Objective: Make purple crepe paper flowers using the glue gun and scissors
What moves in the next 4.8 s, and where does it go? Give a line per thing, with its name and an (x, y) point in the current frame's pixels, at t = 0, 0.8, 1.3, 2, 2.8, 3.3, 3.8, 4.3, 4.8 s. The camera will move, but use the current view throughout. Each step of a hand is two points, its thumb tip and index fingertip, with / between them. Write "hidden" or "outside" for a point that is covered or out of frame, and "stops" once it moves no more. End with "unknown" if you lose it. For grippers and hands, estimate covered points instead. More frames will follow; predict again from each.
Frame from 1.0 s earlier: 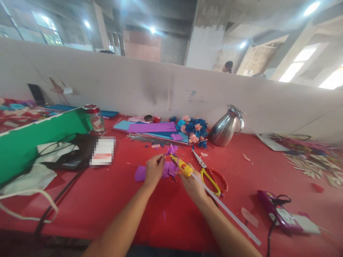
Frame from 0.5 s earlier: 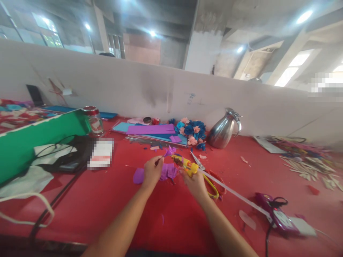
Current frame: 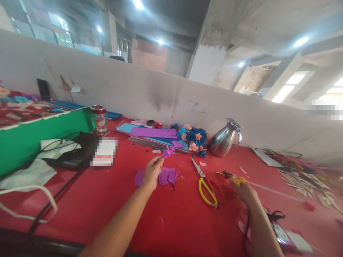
purple crepe paper flower: (168, 152) (180, 154) (179, 156) (175, 158) (173, 158) (175, 158) (173, 158) (173, 158) (171, 162)
left hand: (166, 158)/(164, 162) (175, 164)/(172, 163) (175, 163)/(174, 162) (175, 164)/(173, 162) (176, 164)/(170, 158) (173, 166)/(171, 163) (177, 166)/(176, 163) (175, 165)/(175, 162) (176, 169)/(176, 163)
right hand: (231, 180)/(234, 186) (176, 164)/(174, 167) (180, 165)/(179, 169) (177, 168)/(176, 172) (176, 172)/(174, 175) (177, 170)/(175, 172) (176, 171)/(173, 173) (177, 170)/(173, 169) (175, 170)/(171, 170)

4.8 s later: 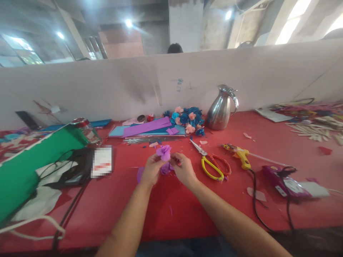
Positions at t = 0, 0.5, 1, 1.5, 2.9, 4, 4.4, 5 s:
purple crepe paper flower: (164, 153) (168, 158) (170, 158) (172, 161) (160, 150) (168, 159) (170, 149) (169, 155)
left hand: (170, 158)/(169, 153) (171, 161)/(170, 156) (171, 160)/(171, 155) (173, 166)/(172, 160) (167, 156)/(167, 153) (170, 161)/(172, 157) (169, 157)/(168, 151) (162, 155)/(162, 160)
right hand: (170, 160)/(166, 160) (173, 164)/(168, 162) (180, 146)/(175, 152) (177, 149)/(178, 155) (166, 161)/(165, 162) (172, 165)/(169, 168) (171, 159)/(166, 162) (174, 160)/(170, 164)

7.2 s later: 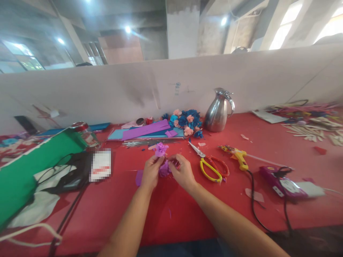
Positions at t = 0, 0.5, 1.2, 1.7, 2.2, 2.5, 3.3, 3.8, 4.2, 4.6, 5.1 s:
yellow hot glue gun: (238, 155) (238, 155) (233, 152) (225, 139) (184, 157) (181, 159) (182, 159) (182, 158) (220, 146) (231, 153) (231, 153)
left hand: (166, 156)/(167, 155) (168, 158)/(167, 157) (163, 157)/(160, 154) (161, 158)/(158, 155) (163, 157)/(160, 157) (163, 157)/(161, 157) (166, 158)/(163, 158) (165, 158)/(162, 157) (164, 157)/(161, 156) (164, 158)/(162, 157) (165, 156)/(164, 155)
right hand: (170, 162)/(167, 161) (170, 159)/(171, 158) (228, 152)/(230, 150) (223, 150)/(225, 149) (180, 161)/(183, 161) (177, 164)/(179, 166) (178, 164)/(178, 165) (179, 164)/(181, 167) (215, 147)/(218, 153) (201, 150)/(199, 150) (165, 159)/(167, 154)

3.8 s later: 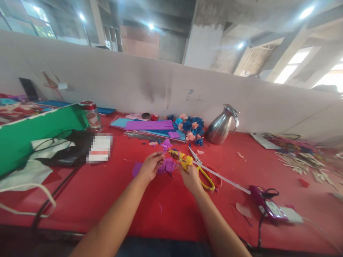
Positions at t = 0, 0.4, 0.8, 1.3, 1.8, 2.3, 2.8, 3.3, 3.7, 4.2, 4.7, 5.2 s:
yellow hot glue gun: (184, 159) (219, 157) (227, 166) stops
purple crepe paper flower: (166, 145) (165, 144) (166, 143) (168, 143) (172, 144) (172, 145) (169, 143) (164, 146) (162, 145) (150, 139) (155, 141) (157, 145)
left hand: (166, 156)/(163, 154) (165, 155)/(163, 153) (166, 155)/(163, 154) (167, 154)/(165, 153) (169, 155)/(168, 153) (169, 156)/(169, 154) (168, 154)/(167, 153) (168, 154)/(165, 152) (165, 152)/(162, 150) (155, 147)/(151, 146) (159, 150)/(156, 148) (160, 151)/(157, 149)
right hand: (178, 164)/(179, 168) (213, 157)/(214, 163) (201, 156)/(198, 156) (167, 157)/(168, 152) (169, 153)/(170, 153) (171, 153)/(171, 154) (170, 159)/(169, 154) (175, 160)/(173, 159) (184, 158)/(182, 156) (170, 161)/(168, 158) (168, 162)/(165, 161) (168, 162)/(165, 158)

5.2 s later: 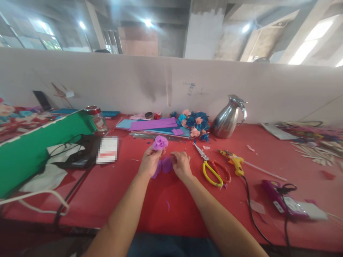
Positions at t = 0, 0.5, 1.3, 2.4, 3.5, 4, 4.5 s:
purple crepe paper flower: (160, 143) (141, 136) (147, 137) (161, 144) (163, 148) (162, 147) (149, 154)
purple crepe paper petal: hidden hidden (157, 166) (168, 155) (170, 155) (170, 152) (175, 149)
left hand: (163, 149)/(160, 147) (148, 143)/(144, 142) (153, 145)/(149, 144) (169, 152)/(166, 151) (171, 154)/(169, 155) (171, 154)/(168, 155) (155, 167)/(149, 165)
right hand: (173, 159)/(170, 156) (164, 164)/(162, 162) (162, 169)/(157, 169) (172, 156)/(174, 156) (173, 154)/(175, 154) (173, 154)/(175, 154) (177, 152)/(181, 152)

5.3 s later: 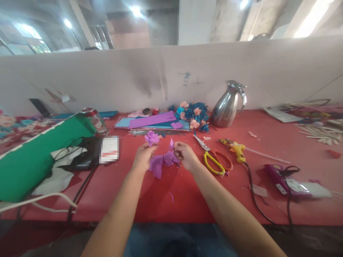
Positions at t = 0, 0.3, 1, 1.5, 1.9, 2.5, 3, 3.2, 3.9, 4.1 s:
yellow hot glue gun: (237, 148) (237, 148) (237, 148) (237, 148) (237, 148) (237, 148) (237, 148) (237, 148) (234, 146) (233, 143)
purple crepe paper flower: (152, 138) (157, 145) (134, 139) (140, 142) (134, 143) (138, 144) (158, 135) (149, 136) (150, 138) (152, 138)
purple crepe paper petal: (171, 144) (164, 148) (150, 143) (154, 146) (151, 146) (154, 147) (169, 140) (164, 139) (164, 142) (166, 143)
left hand: (159, 147)/(157, 145) (164, 152)/(162, 150) (150, 142)/(144, 147) (154, 144)/(146, 151) (150, 144)/(146, 145) (153, 145)/(148, 147) (168, 139)/(161, 145) (164, 137)/(158, 142) (164, 140)/(159, 145) (167, 142)/(160, 146)
right hand: (174, 148)/(176, 147) (169, 152)/(171, 152) (161, 175)/(164, 171) (167, 163)/(167, 162) (173, 159)/(171, 156) (173, 158)/(168, 157) (170, 145)/(169, 146) (176, 139)/(176, 142) (235, 149)/(238, 148) (233, 147)/(233, 147)

